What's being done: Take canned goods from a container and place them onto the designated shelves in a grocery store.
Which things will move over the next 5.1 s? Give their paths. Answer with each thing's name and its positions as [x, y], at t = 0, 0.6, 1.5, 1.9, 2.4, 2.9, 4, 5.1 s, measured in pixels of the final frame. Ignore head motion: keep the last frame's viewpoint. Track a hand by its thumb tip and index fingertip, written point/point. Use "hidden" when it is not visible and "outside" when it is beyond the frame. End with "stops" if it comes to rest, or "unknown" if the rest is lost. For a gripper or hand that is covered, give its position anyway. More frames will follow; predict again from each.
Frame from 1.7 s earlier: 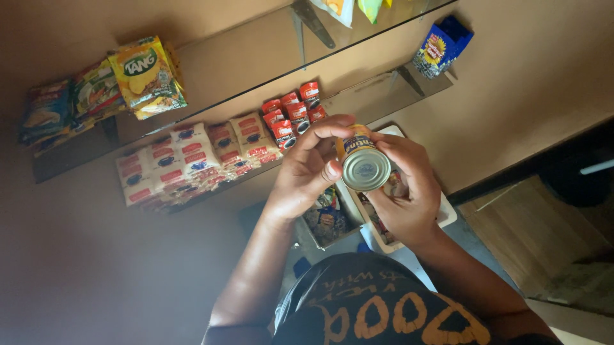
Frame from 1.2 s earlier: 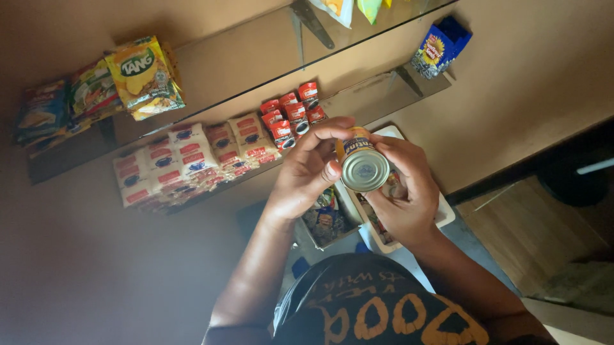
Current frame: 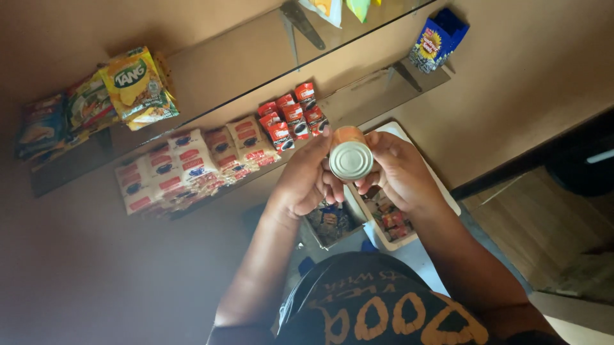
yellow Argentina can: [350, 154] [354, 153] [352, 153] [350, 153] [350, 155] [341, 156] outside outside
left hand: [322, 129]/[347, 149] [327, 136]/[351, 143] [325, 140]/[348, 138] [328, 143]/[346, 132] [331, 153]/[338, 124] [335, 158]/[327, 105] [282, 22]/outside outside
right hand: [374, 140]/[365, 147] [380, 135]/[362, 140] [378, 133]/[356, 133] [376, 134]/[356, 128] [370, 136]/[360, 121] [360, 164]/[363, 117] [272, 36]/outside outside

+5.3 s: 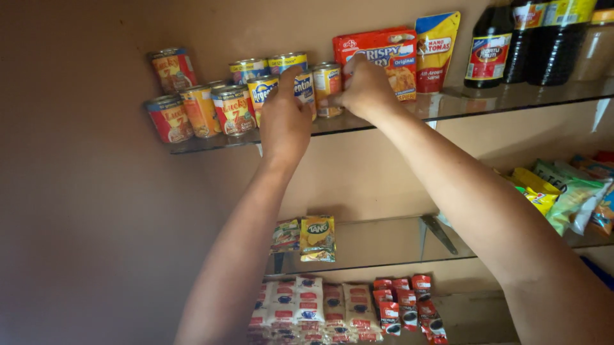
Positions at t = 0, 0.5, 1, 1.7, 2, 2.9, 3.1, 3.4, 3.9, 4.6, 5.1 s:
yellow Argentina can: [327, 90] [312, 92] hidden hidden hidden hidden hidden hidden hidden hidden hidden
red and yellow Lucky 7 can: hidden hidden hidden [530, 322] [530, 322] [516, 322] [524, 299] [512, 252] [480, 223] [491, 236] [480, 233]
left hand: [307, 106]/[296, 67] [340, 116]/[339, 103] [521, 212]/[527, 211] outside outside [508, 325]/[507, 318] [515, 304]/[515, 293] [506, 246]/[505, 233] [488, 227]/[463, 202] [484, 248]/[460, 215] [483, 246]/[452, 215]
right hand: [323, 107]/[349, 76] [351, 118]/[366, 98] unknown

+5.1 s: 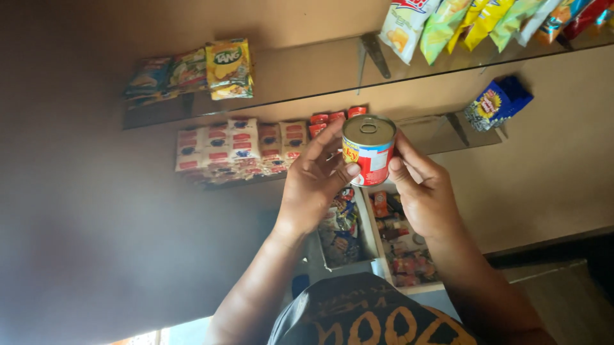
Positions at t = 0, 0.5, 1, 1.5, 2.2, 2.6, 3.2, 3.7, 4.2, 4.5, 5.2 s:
red and yellow Lucky 7 can: [368, 150] [376, 156] [374, 151] [362, 147] [370, 152] [370, 153] [373, 149] [381, 165] [377, 153] [396, 149] [391, 152]
left hand: [359, 170]/[343, 120] [365, 175]/[348, 124] [364, 173]/[353, 126] [362, 170]/[337, 123] [352, 171]/[348, 128] [353, 174]/[349, 131] [357, 175]/[350, 133] [356, 188]/[364, 132] [383, 173]/[362, 136] [366, 163]/[369, 135] [374, 176]/[372, 132]
right hand: [392, 164]/[391, 131] [393, 169]/[375, 135] [398, 159]/[374, 131] [384, 155]/[377, 128] [397, 155]/[372, 136] [397, 157]/[372, 135] [388, 168]/[381, 125] [398, 180]/[395, 130] [399, 161]/[397, 132] [421, 157]/[401, 138] [426, 154]/[402, 133]

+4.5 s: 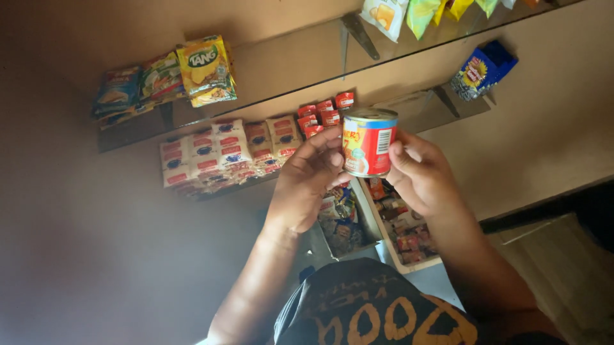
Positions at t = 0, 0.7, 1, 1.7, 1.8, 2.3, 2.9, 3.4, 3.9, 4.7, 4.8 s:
red and yellow Lucky 7 can: [369, 143] [365, 147] [366, 147] [372, 150] [372, 152] [373, 157] [374, 159] [373, 160] stops
left hand: [342, 162]/[340, 132] [351, 175]/[343, 128] [355, 178]/[345, 130] [339, 161]/[347, 131] [338, 159]/[348, 132] [343, 165]/[347, 137] [344, 170]/[346, 140] [344, 168]/[346, 140] [345, 171]/[344, 142] [348, 181]/[346, 147] [349, 181]/[347, 148]
right hand: [395, 148]/[374, 131] [400, 144]/[374, 125] [398, 146]/[379, 126] [404, 150]/[377, 133] [405, 150]/[377, 136] [406, 156]/[378, 145] [406, 159]/[377, 145] [405, 158]/[375, 146] [401, 160]/[370, 146] [403, 167]/[373, 150] [402, 175]/[371, 149]

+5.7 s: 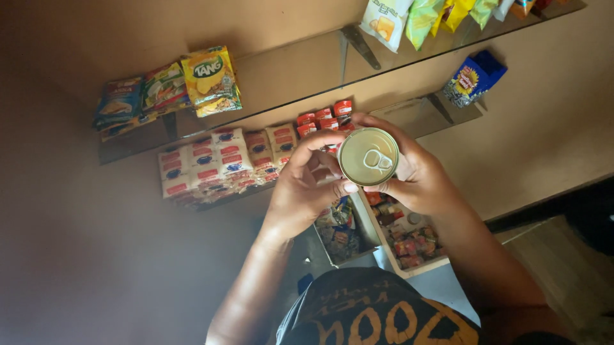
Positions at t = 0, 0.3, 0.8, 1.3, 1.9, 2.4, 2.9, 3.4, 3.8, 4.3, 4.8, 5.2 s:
red and yellow Lucky 7 can: [368, 156] [368, 159] [369, 159] [363, 153] [364, 156] [367, 158] [365, 156] [361, 155] [353, 162] [356, 157] [352, 151] [343, 154]
left hand: [356, 189]/[343, 139] [357, 192]/[344, 142] [356, 194]/[348, 140] [351, 184]/[342, 128] [351, 187]/[342, 133] [353, 191]/[344, 136] [353, 188]/[343, 132] [346, 183]/[338, 131] [329, 161]/[331, 130] [330, 158]/[331, 129] [321, 151]/[331, 134] [332, 157]/[323, 127]
right hand: [366, 187]/[366, 119] [368, 183]/[368, 119] [370, 182]/[368, 120] [363, 191]/[369, 123] [362, 185]/[366, 119] [366, 183]/[367, 119] [364, 188]/[368, 125] [359, 196]/[364, 129] [371, 158]/[362, 138] [388, 133]/[365, 147] [382, 132]/[359, 152] [366, 157]/[346, 142]

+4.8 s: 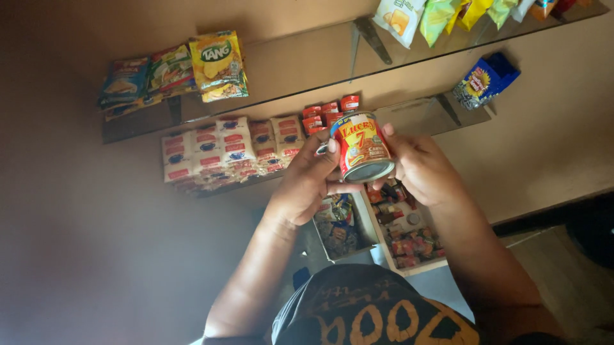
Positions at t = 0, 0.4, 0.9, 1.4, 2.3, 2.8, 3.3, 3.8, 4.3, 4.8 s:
red and yellow Lucky 7 can: [362, 147] [353, 148] [363, 153] [367, 155] [374, 158] [387, 159] [392, 161] [390, 159] [392, 162] [383, 154]
left hand: [332, 143]/[342, 129] [342, 150]/[335, 121] [345, 166]/[335, 114] [352, 167]/[344, 122] [361, 172]/[352, 125] [368, 187]/[359, 127] [375, 190]/[365, 128] [383, 192]/[368, 130] [387, 195]/[369, 134] [371, 206]/[361, 123]
right hand: [393, 128]/[368, 148] [376, 152]/[357, 138] [392, 159]/[362, 143] [397, 161]/[367, 149] [406, 160]/[374, 148] [423, 160]/[391, 151] [426, 161]/[383, 146] [419, 158]/[383, 142] [418, 159]/[377, 139] [407, 179]/[404, 123]

